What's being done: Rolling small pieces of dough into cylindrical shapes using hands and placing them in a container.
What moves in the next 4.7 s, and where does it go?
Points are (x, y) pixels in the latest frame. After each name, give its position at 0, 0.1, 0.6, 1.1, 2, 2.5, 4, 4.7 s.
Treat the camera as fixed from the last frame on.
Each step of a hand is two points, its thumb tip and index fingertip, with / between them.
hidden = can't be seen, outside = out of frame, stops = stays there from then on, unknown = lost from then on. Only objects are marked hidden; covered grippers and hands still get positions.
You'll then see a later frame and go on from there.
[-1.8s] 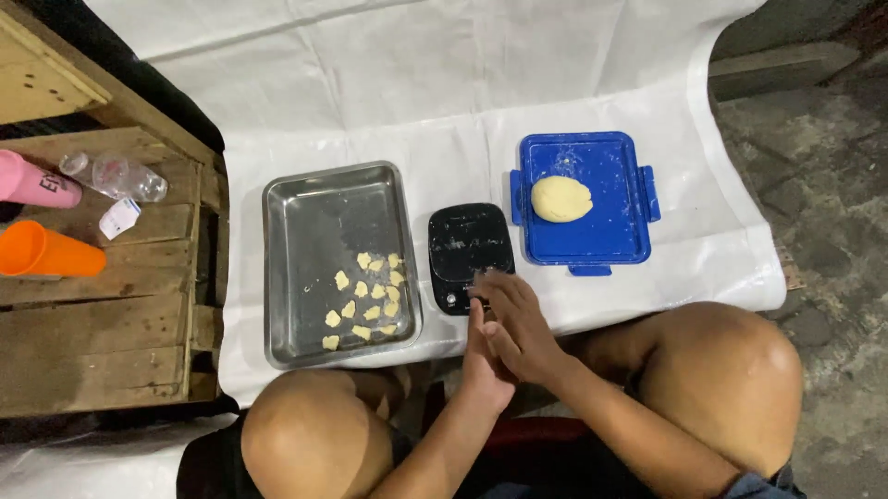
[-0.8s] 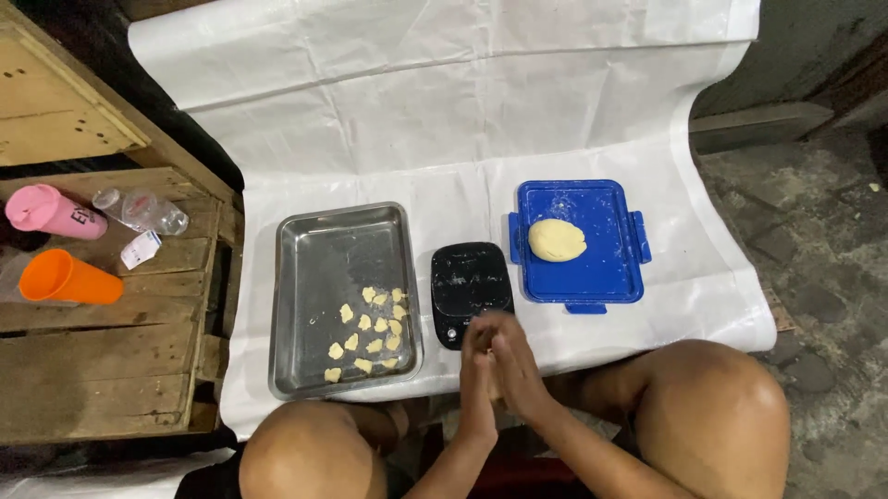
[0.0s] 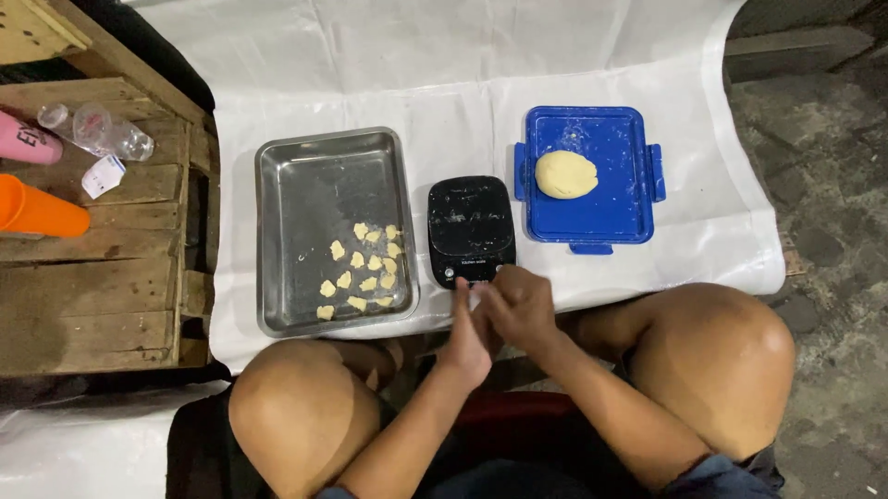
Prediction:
large elongated dough piece: hidden hidden (491, 297) (484, 290) (509, 289) (494, 327) hidden hidden
left hand: (455, 277)/(507, 277) (484, 296)/(490, 269) (467, 270)/(486, 304) (467, 273)/(487, 290) (481, 286)/(496, 273) (451, 290)/(478, 237) (480, 275)/(495, 262) (495, 279)/(502, 250)
right hand: (481, 283)/(491, 300) (510, 264)/(517, 307) (528, 270)/(485, 245) (507, 261)/(499, 286) (515, 301)/(491, 259) (509, 289)/(501, 331) (520, 282)/(530, 238) (512, 290)/(503, 248)

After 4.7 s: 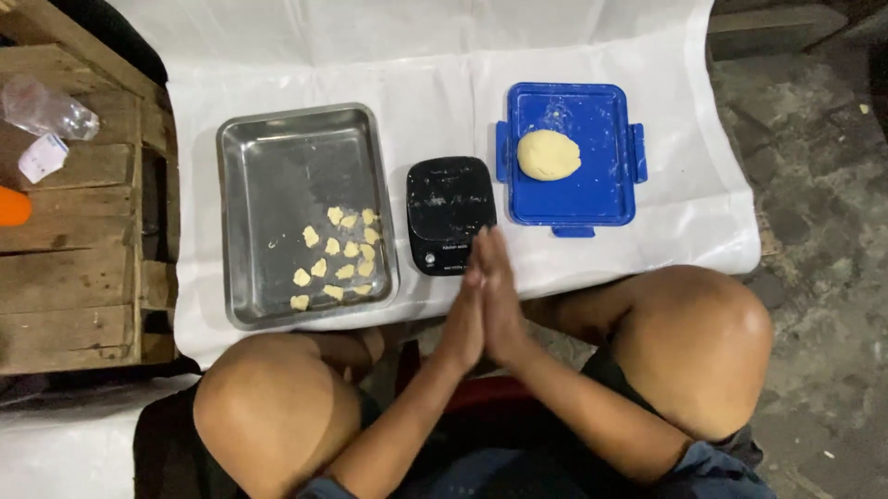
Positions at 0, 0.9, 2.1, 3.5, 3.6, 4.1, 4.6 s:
large elongated dough piece: hidden (447, 279) (452, 295) (600, 162) stops
left hand: (476, 268)/(484, 236) (406, 249)/(424, 237) (428, 241)/(430, 239) (310, 257)/(309, 250) (299, 244)/(294, 234) (311, 249)/(308, 245) (314, 237)/(315, 233)
right hand: (495, 278)/(485, 235) (445, 298)/(452, 266) (440, 311)/(435, 303) (583, 247)/(587, 215) (581, 268)/(579, 238) (549, 277)/(546, 246) (503, 267)/(495, 241)

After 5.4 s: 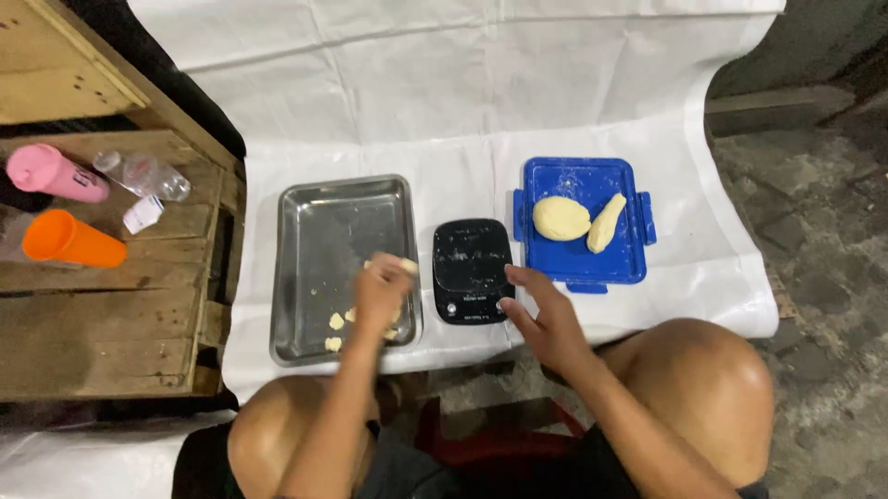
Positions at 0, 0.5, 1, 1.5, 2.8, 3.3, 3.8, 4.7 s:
small dough piece: (407, 265) hidden hidden hidden hidden hidden (473, 343) hidden
left hand: (404, 276)/(405, 269) (503, 352)/(505, 314) (483, 340)/(515, 319) (465, 335)/(508, 302) (475, 325)/(510, 307) (475, 374)/(483, 287) (420, 305)/(501, 287) (425, 309)/(484, 290)
right hand: (505, 300)/(508, 269) (530, 321)/(525, 271) (499, 335)/(515, 286) (486, 429)/(485, 326) (521, 361)/(517, 281) (474, 400)/(475, 312) (534, 346)/(522, 269) (452, 445)/(440, 350)

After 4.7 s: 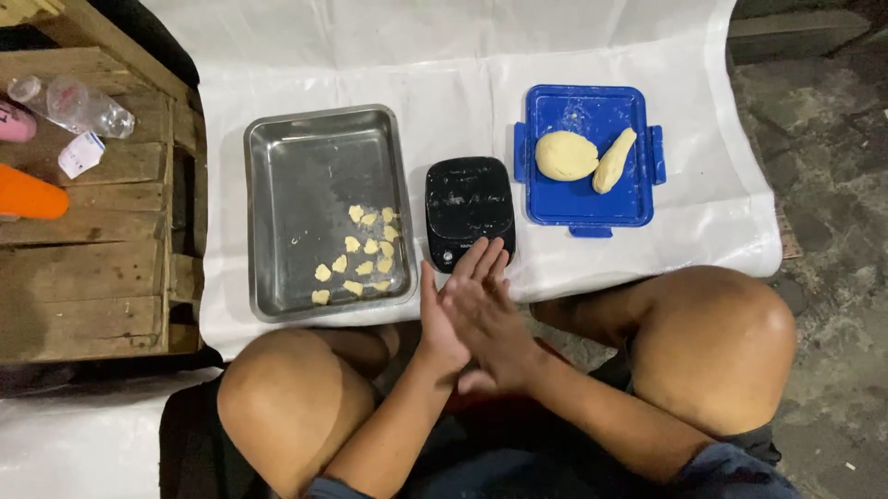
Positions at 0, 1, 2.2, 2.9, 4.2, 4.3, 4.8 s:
small dough piece: hidden (420, 278) (314, 227) stops
left hand: (421, 261)/(485, 239) (415, 253)/(423, 246) (349, 246)/(348, 243) (490, 285)/(511, 284) (459, 301)/(514, 289) (437, 288)/(506, 263) (440, 284)/(502, 277)
right hand: (454, 400)/(439, 304) (545, 296)/(537, 221) (494, 279)/(498, 242) (494, 358)/(487, 266) (469, 385)/(479, 267) (439, 426)/(437, 307) (477, 308)/(485, 249)

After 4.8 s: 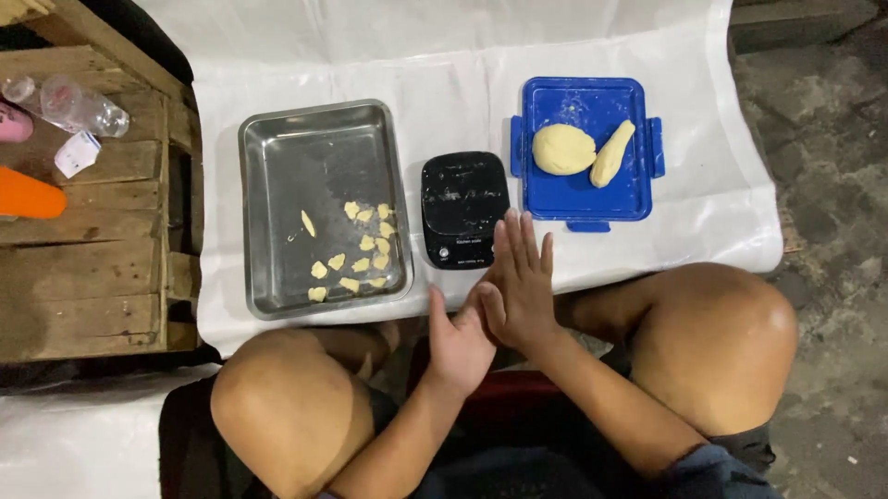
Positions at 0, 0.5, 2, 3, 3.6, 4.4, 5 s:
small dough piece: hidden hidden hidden hidden hidden (434, 290) (285, 223)
left hand: (435, 280)/(498, 271) (433, 273)/(488, 248) (412, 273)/(485, 254) (413, 273)/(482, 251) (411, 265)/(481, 249) (424, 264)/(439, 257) (279, 228)/(257, 221)
right hand: (472, 303)/(479, 243) (439, 352)/(440, 282) (453, 384)/(443, 299) (443, 373)/(438, 294) (450, 392)/(441, 304) (538, 285)/(546, 214) (477, 304)/(472, 255)

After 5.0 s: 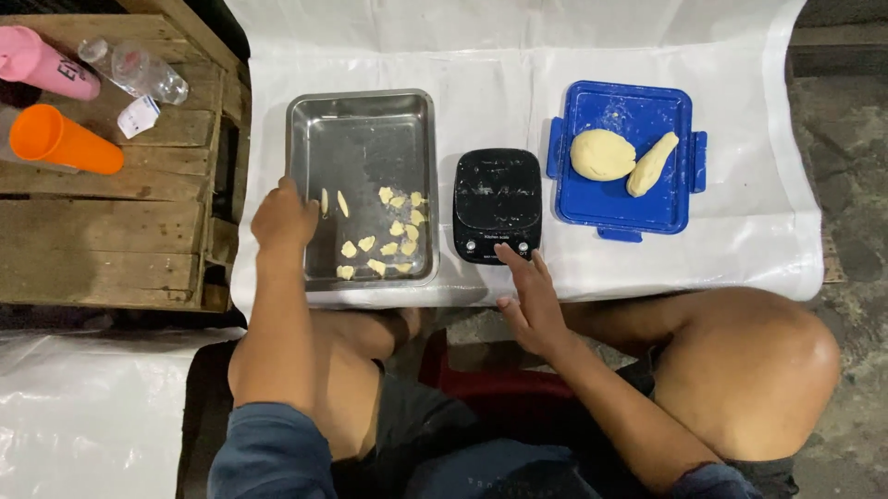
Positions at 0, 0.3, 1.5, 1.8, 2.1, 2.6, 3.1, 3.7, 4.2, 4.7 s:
left hand: (315, 204)/(295, 196) (343, 199)/(340, 188) (500, 248)/(533, 254) (501, 277)/(539, 265) (460, 268)/(529, 251) (489, 283)/(539, 277) (463, 267)/(522, 269) (445, 270)/(502, 240) (475, 281)/(527, 270) (480, 279)/(515, 254)
right hand: (500, 297)/(500, 248) (498, 293)/(499, 248) (513, 300)/(507, 267) (507, 351)/(514, 264) (496, 373)/(500, 273) (511, 330)/(532, 237) (467, 414)/(454, 308) (466, 376)/(464, 277) (500, 342)/(512, 260) (463, 400)/(461, 314)

